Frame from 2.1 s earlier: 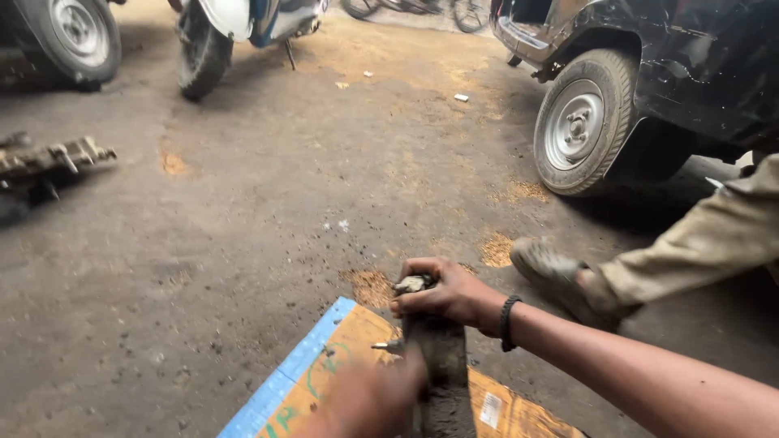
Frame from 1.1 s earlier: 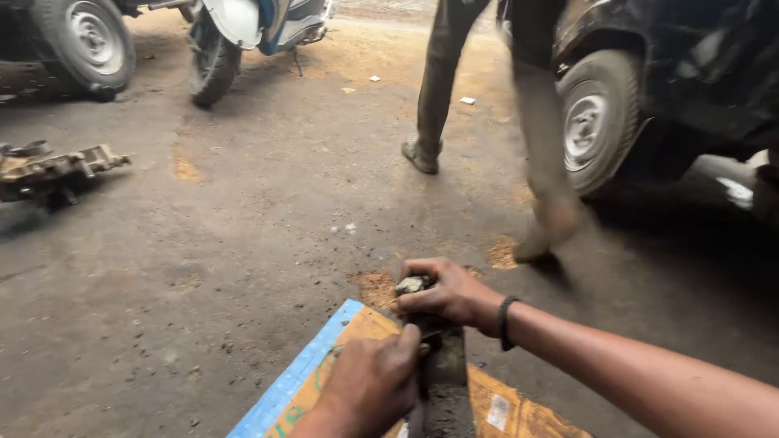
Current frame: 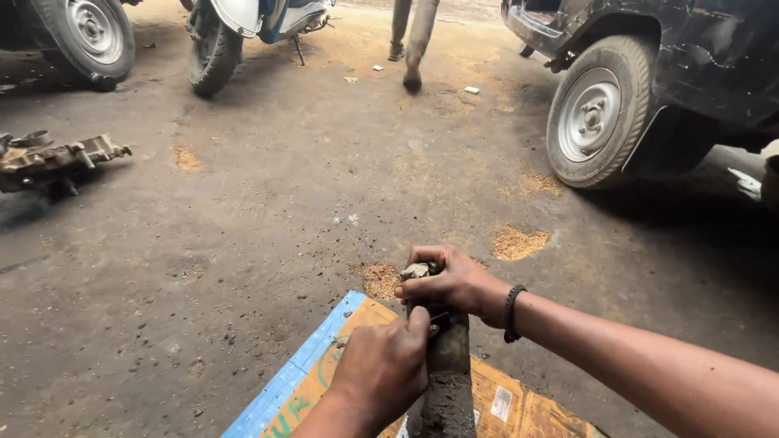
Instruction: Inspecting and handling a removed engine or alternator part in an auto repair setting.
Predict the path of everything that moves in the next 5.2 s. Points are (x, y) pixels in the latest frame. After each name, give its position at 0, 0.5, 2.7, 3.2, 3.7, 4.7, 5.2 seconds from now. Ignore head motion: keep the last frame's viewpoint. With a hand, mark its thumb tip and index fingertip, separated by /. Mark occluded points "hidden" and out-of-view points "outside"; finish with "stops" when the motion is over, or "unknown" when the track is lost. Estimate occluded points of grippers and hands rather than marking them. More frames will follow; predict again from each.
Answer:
greasy metal engine housing: (446, 359) (439, 362) (443, 374) (437, 376) (443, 382) (431, 388) (432, 371)
flat metal scraper blade: (436, 319) (429, 326) hidden hidden hidden hidden (434, 398)
left hand: (415, 345)/(412, 333) (419, 350)/(414, 338) outside/(393, 432) (426, 417)/(402, 408) (421, 432)/(404, 420) unknown
right hand: (397, 290)/(405, 286) (398, 298)/(406, 292) (404, 316)/(417, 307) (400, 328)/(413, 311) (408, 326)/(421, 315) (396, 333)/(411, 319) (399, 316)/(408, 306)

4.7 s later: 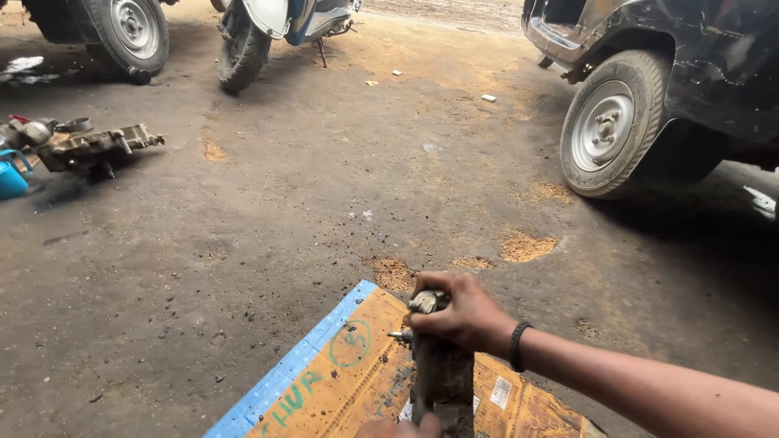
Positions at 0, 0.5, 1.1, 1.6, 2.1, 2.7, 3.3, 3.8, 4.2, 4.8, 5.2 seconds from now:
greasy metal engine housing: (443, 375) (444, 359) (439, 373) (445, 365) (453, 368) (456, 367) (452, 371) (445, 371) (445, 374) (444, 367) (448, 367)
flat metal scraper blade: hidden (445, 385) (438, 387) (431, 388) (437, 394) (442, 401) (447, 407) (433, 392) (446, 424) (441, 404) (436, 386)
right hand: (412, 321)/(427, 310) (415, 306)/(424, 297) (411, 311)/(423, 303) (413, 305)/(428, 298) (415, 311)/(429, 298) (421, 313)/(431, 302) (416, 319)/(426, 304) (414, 318)/(421, 304) (413, 319)/(427, 305) (415, 313)/(425, 301) (415, 304)/(427, 295)

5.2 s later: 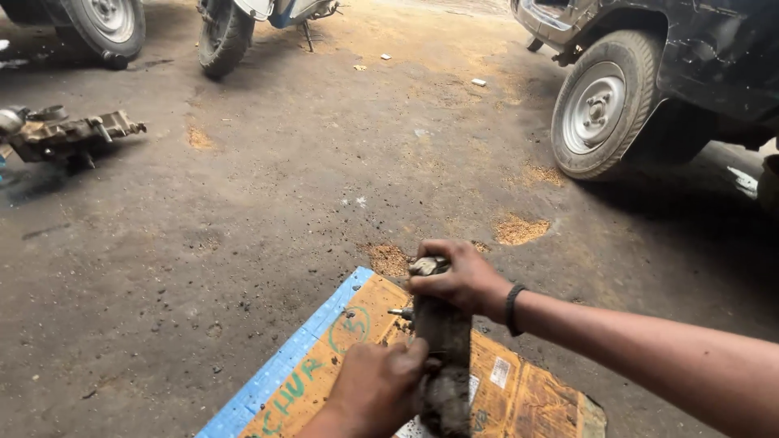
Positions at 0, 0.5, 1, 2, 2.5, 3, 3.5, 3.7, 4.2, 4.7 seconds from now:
greasy metal engine housing: (444, 343) (450, 339) (438, 318) (436, 323) (438, 319) (436, 319) (433, 318) (431, 323) (444, 318) (441, 311)
flat metal scraper blade: (432, 363) (430, 368) (422, 329) (419, 373) (424, 363) (427, 355) (429, 314) (430, 295) (446, 300) (440, 328)
left hand: (425, 373)/(415, 357) (409, 368)/(406, 363) (403, 350)/(406, 321) (414, 366)/(406, 358) (416, 365)/(424, 345) (413, 358)/(408, 347) (425, 353)/(412, 347) (410, 316)/(409, 298) (426, 307)/(423, 299) (432, 334)/(422, 329)
right hand: (410, 282)/(422, 273) (413, 277)/(426, 267) (409, 263)/(421, 258) (402, 272)/(410, 260) (402, 274)/(416, 266) (402, 269)/(417, 255) (400, 261)/(413, 253) (399, 257)/(411, 250) (403, 251)/(413, 247) (408, 254)/(419, 246)

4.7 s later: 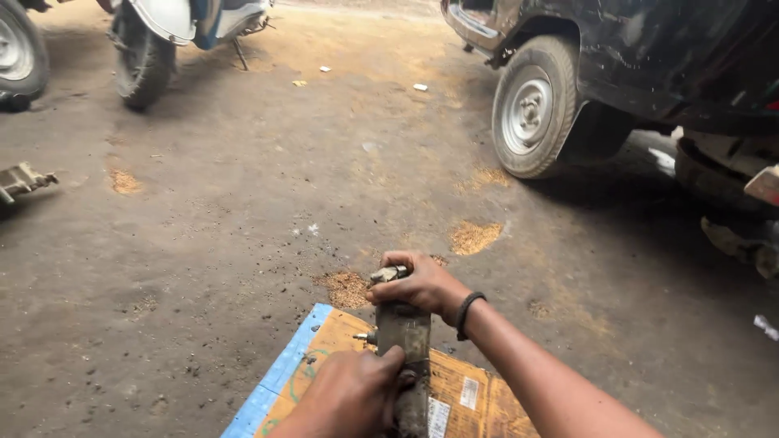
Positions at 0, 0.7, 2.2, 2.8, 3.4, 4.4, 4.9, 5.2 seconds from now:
flat metal scraper blade: (408, 371) (407, 331) (410, 336) (410, 358) (393, 335) (401, 324) (412, 333) (420, 363)
left hand: (400, 379)/(390, 374) (390, 351)/(383, 344) (393, 360)/(387, 345) (393, 372)/(391, 357) (373, 338)/(371, 332) (390, 338)/(385, 325) (393, 346)/(394, 322) (395, 370)/(399, 345)
right hand: (369, 296)/(379, 284) (369, 293)/(381, 285) (375, 280)/(387, 272) (370, 280)/(382, 271) (372, 289)/(386, 281) (380, 289)/(392, 283) stops

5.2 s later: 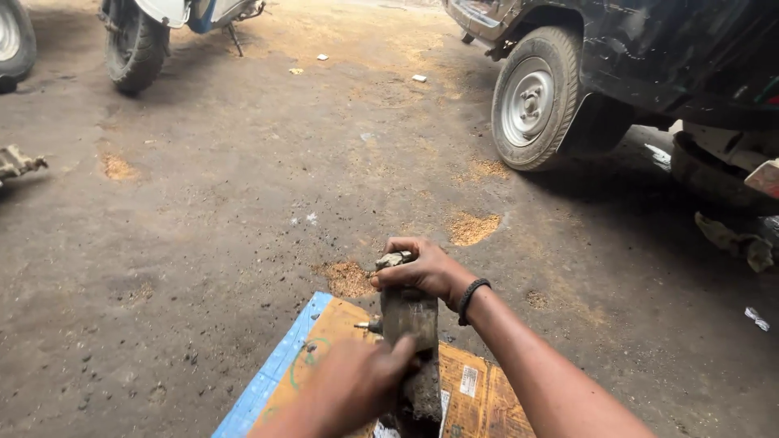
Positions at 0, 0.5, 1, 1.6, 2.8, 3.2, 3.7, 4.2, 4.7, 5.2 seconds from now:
greasy metal engine housing: (414, 337) (417, 336) (411, 334) (409, 332) (425, 328) (421, 329) (422, 323) (419, 321) (420, 321) (412, 325)
flat metal scraper blade: (420, 356) (417, 343) (407, 352) (369, 305) (409, 355) (396, 301) (399, 343) (406, 343) (407, 346) (377, 316)
left hand: (394, 364)/(398, 339) (389, 353)/(396, 335) (377, 351)/(380, 340) (359, 328)/(358, 323) (400, 359)/(405, 341) (399, 302)/(398, 296) (395, 345)/(401, 325) (406, 348)/(411, 325) (400, 345)/(408, 324) (384, 316)/(384, 308)
right hand: (377, 280)/(385, 272) (379, 277)/(388, 270) (378, 277)/(387, 269) (382, 272)/(389, 265) (384, 267)/(392, 259) (384, 263)/(387, 257) (381, 261)/(386, 255) (385, 260)/(390, 253) (381, 264)/(388, 258) (376, 269)/(382, 261)

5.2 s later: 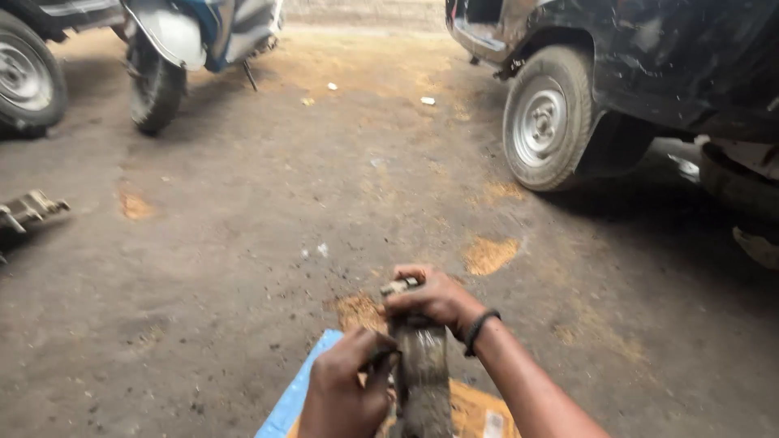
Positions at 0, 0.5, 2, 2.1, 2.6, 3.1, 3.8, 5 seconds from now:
greasy metal engine housing: (422, 363) (432, 361) (433, 360) (435, 359) (433, 358) (438, 359) (436, 356) (418, 363)
flat metal scraper blade: (383, 356) (403, 336) (397, 312) (403, 325) (416, 368) (433, 342) (438, 374) (405, 350)
left hand: (391, 356)/(391, 348) (406, 352)/(412, 325) (404, 330)/(409, 318) (406, 348)/(413, 337) (408, 363)/(418, 345) (428, 359)/(435, 336) (421, 385)/(437, 364) (407, 394)/(407, 370)

